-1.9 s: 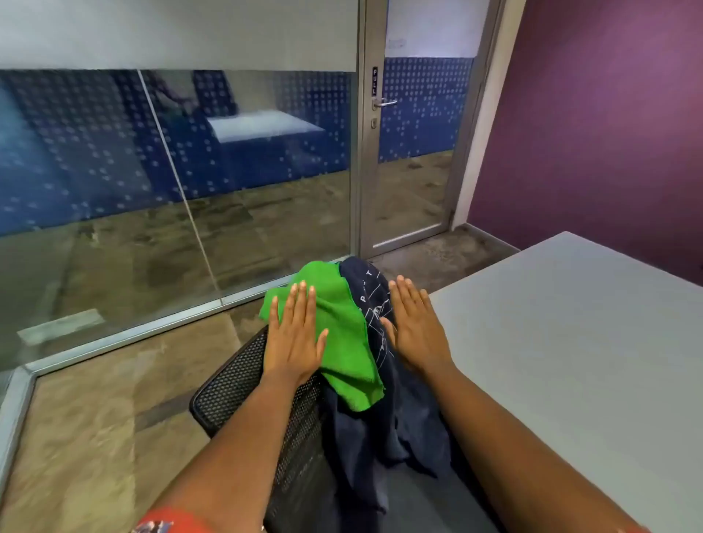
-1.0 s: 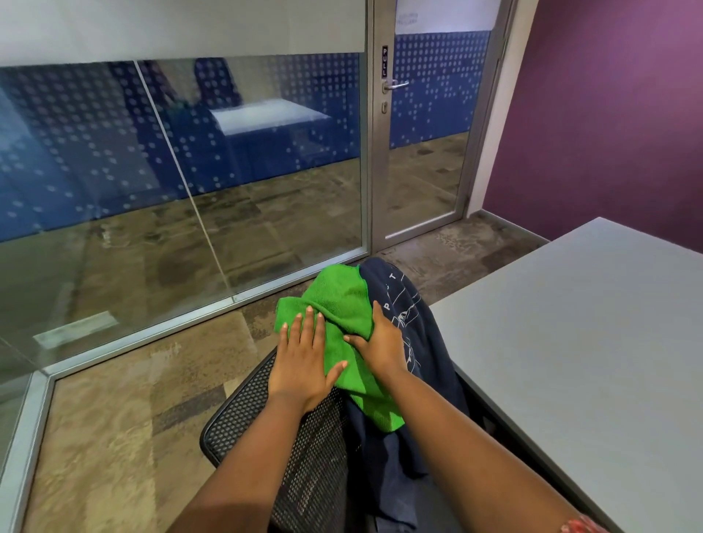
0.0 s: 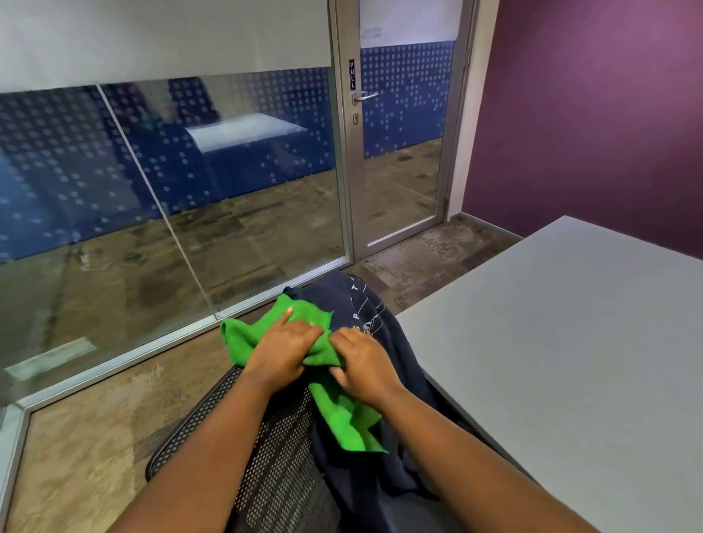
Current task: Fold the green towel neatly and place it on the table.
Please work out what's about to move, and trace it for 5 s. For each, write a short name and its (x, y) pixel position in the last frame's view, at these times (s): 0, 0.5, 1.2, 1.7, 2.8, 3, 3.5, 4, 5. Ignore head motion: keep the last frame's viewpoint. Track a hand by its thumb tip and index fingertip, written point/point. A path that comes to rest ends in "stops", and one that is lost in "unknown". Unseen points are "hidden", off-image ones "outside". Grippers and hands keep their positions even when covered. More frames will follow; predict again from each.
green towel: (319, 357) (313, 371) (324, 364) (319, 383) (349, 374) (352, 373) (419, 354) (605, 322) outside
dark blue hoodie: (401, 374) (386, 363) (393, 362) (395, 375) (382, 417) (390, 417) (441, 412) (570, 419) outside
left hand: (293, 386)/(320, 338) (290, 389)/(317, 335) (309, 365)/(318, 289) (312, 352)/(319, 326) (348, 377)/(356, 298) (340, 365)/(357, 286) (424, 289)/(414, 241) (614, 258)/(606, 196) outside
right hand: (323, 361)/(327, 346) (322, 324)/(345, 296) (333, 314)/(332, 304) (319, 343)/(324, 323) (385, 336)/(377, 312) (389, 317)/(384, 294) (463, 275)/(466, 236) (694, 225)/outside outside

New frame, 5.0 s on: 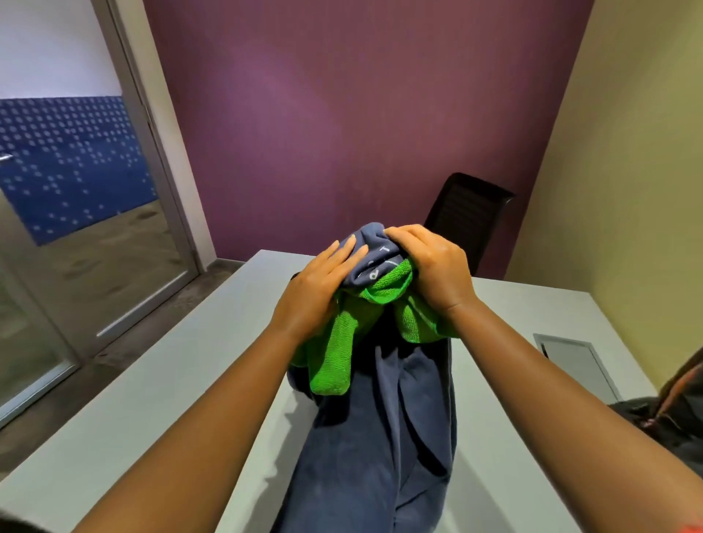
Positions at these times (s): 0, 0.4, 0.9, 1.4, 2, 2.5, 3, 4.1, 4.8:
green towel: (357, 313) (378, 371) (392, 420) (382, 422) (374, 411) (364, 414) (364, 406) (396, 400) (333, 391)
dark blue hoodie: (379, 390) (395, 409) (379, 399) (377, 404) (378, 403) (374, 403) (369, 397) (370, 386) (318, 378)
left hand: (326, 290)/(355, 240) (360, 356)/(384, 324) (391, 409)/(360, 362) (368, 454)/(363, 367) (368, 441)/(352, 370) (366, 502)/(330, 424) (326, 428)/(339, 394) (386, 412)/(377, 365) (317, 377)/(321, 350)
right hand: (397, 259)/(387, 236) (408, 352)/(391, 325) (381, 418)/(376, 355) (392, 432)/(381, 364) (386, 421)/(379, 358) (377, 397)/(380, 364) (383, 404)/(383, 364) (392, 400)/(392, 350) (334, 389)/(334, 349)

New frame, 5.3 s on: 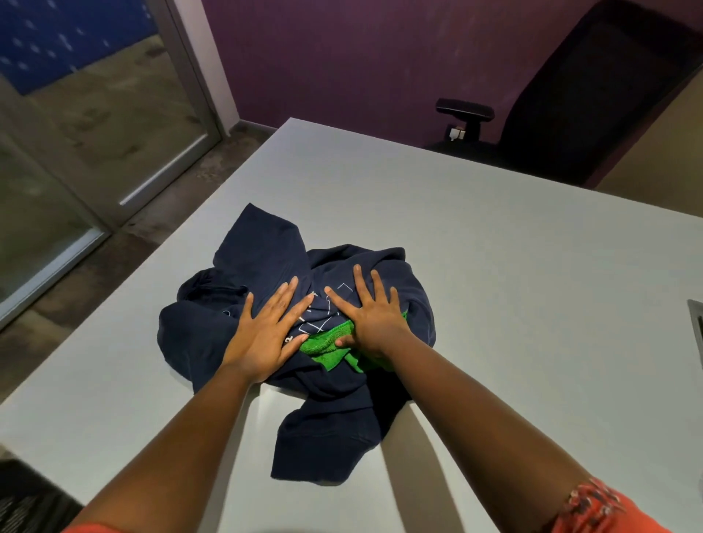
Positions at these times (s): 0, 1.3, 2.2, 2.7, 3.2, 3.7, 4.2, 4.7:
green towel: (330, 346) (307, 313) (289, 288) (290, 290) (288, 287) (377, 277) (475, 341) (546, 239)
dark blue hoodie: (302, 327) (269, 315) (255, 307) (250, 305) (248, 307) (243, 287) stops
left hand: (308, 327)/(310, 290) (277, 354)/(253, 279) (268, 311)/(229, 263) (268, 318)/(223, 263) (286, 324)/(245, 258) (345, 262)/(344, 257) (394, 275)/(399, 273) (501, 105)/(506, 97)
right hand: (335, 339)/(327, 284) (295, 332)/(297, 272) (270, 291)/(278, 248) (302, 267)/(300, 264) (308, 249)/(304, 247) (470, 230)/(470, 223) (634, 302)/(630, 288) outside

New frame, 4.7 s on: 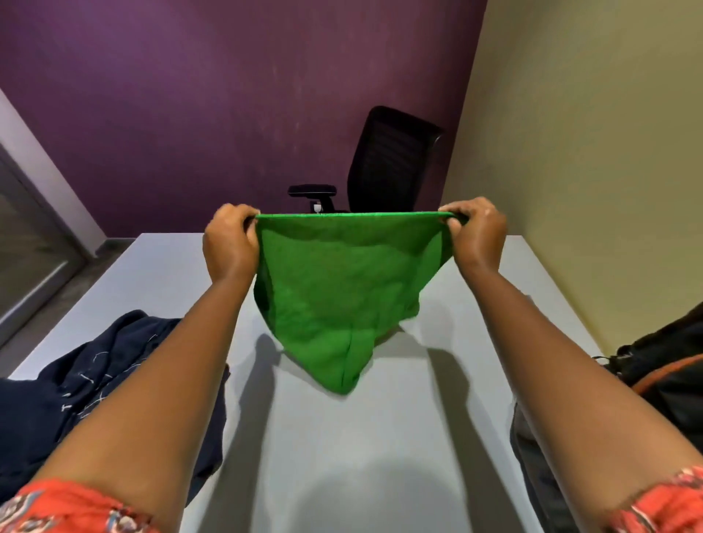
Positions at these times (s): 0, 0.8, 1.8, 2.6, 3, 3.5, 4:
green towel: (346, 286) (360, 360) (360, 418) (360, 418) (359, 415) (357, 410) (354, 408)
left hand: (245, 213)/(251, 206) (249, 413)/(265, 410) (327, 502)/(300, 424) (352, 411)/(318, 358) (347, 417)/(318, 359) (343, 400)/(313, 359) (277, 325)/(261, 325)
right hand: (458, 216)/(446, 204) (454, 405)/(453, 393) (398, 493)/(407, 412) (417, 350)/(428, 330) (413, 322)/(422, 311) (386, 394)/(401, 350) (386, 411)/(399, 352)

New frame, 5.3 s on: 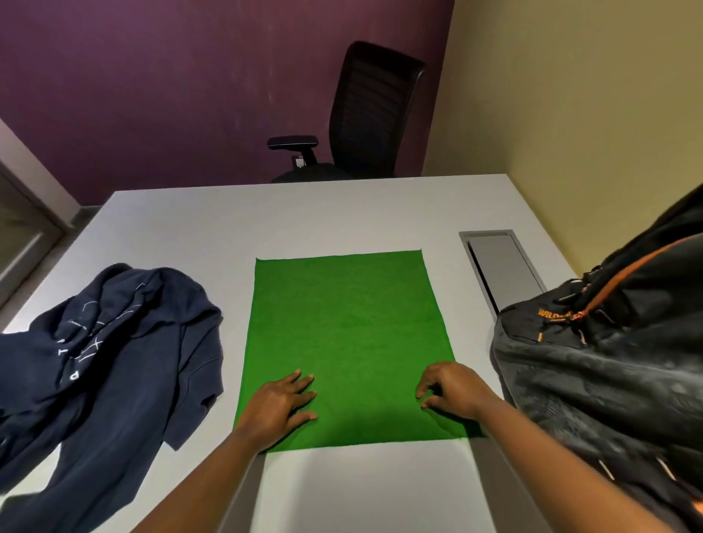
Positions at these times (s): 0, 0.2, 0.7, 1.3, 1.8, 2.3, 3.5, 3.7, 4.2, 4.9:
green towel: (346, 343) (346, 343) (349, 342) (357, 376) (353, 344) (352, 339) (354, 330) (351, 333) (355, 328) (318, 342)
left hand: (318, 410)/(306, 417) (312, 442)/(298, 419) (261, 454)/(290, 407) (245, 441)/(254, 448) (252, 330)/(255, 330) (262, 314)/(261, 321) (326, 340)/(307, 314) (331, 343)/(304, 311) (352, 352)/(313, 323) (284, 327)/(283, 330)
right hand: (417, 402)/(414, 390) (432, 441)/(432, 417) (446, 404)/(442, 410) (463, 404)/(458, 401) (443, 297)/(431, 288) (433, 295)/(441, 289) (397, 317)/(414, 299) (427, 327)/(443, 311) (414, 291)/(420, 295) (320, 327)/(328, 332)

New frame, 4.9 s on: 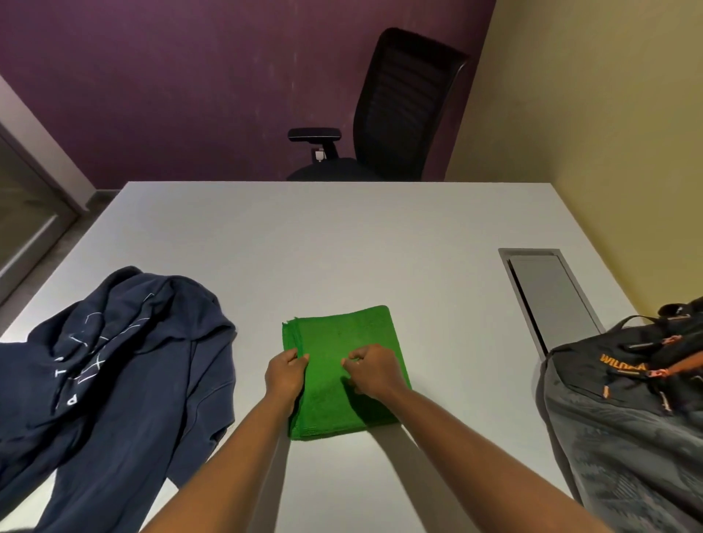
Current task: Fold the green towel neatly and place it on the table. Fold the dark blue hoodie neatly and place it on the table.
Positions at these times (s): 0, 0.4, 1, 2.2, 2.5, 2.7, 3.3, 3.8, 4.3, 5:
green towel: (341, 371) (331, 369) (329, 367) (417, 321) (433, 309) (452, 293) (494, 268) stops
left hand: (304, 352)/(302, 354) (277, 347)/(277, 339) (309, 382)/(284, 352) (421, 358)/(400, 322) (437, 342)/(415, 320) (446, 330)/(433, 324) (472, 317)/(476, 295) (468, 315)/(470, 286) (359, 325)/(359, 301) (101, 425)/(98, 385)
right hand: (345, 357)/(352, 361) (365, 365)/(367, 348) (350, 414)/(356, 357) (442, 334)/(447, 311) (431, 348)/(436, 330) (450, 326)/(454, 304) (508, 318)/(507, 313) (504, 301)/(507, 279) (436, 334)/(424, 320) (216, 454)/(189, 419)

